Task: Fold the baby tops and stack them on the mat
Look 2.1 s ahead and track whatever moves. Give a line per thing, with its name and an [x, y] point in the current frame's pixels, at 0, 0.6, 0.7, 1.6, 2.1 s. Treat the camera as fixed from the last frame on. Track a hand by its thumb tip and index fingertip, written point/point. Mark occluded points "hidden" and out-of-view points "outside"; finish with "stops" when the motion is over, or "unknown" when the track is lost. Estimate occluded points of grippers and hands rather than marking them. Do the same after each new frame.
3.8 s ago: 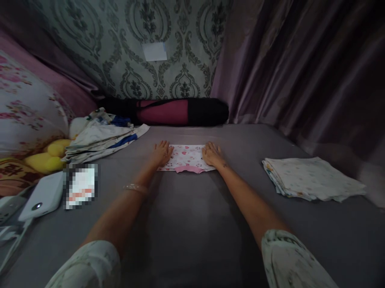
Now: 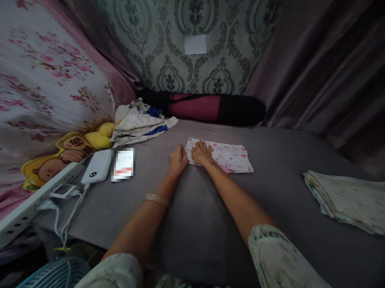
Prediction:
left hand: [184, 150]/[184, 145] [183, 146]/[185, 144] [183, 146]/[185, 143] [190, 153]/[191, 147] [194, 154]/[193, 149]
right hand: [193, 147]/[196, 143] [185, 148]/[186, 141] [185, 147]/[186, 140] [197, 145]/[199, 140] [203, 148]/[206, 143]

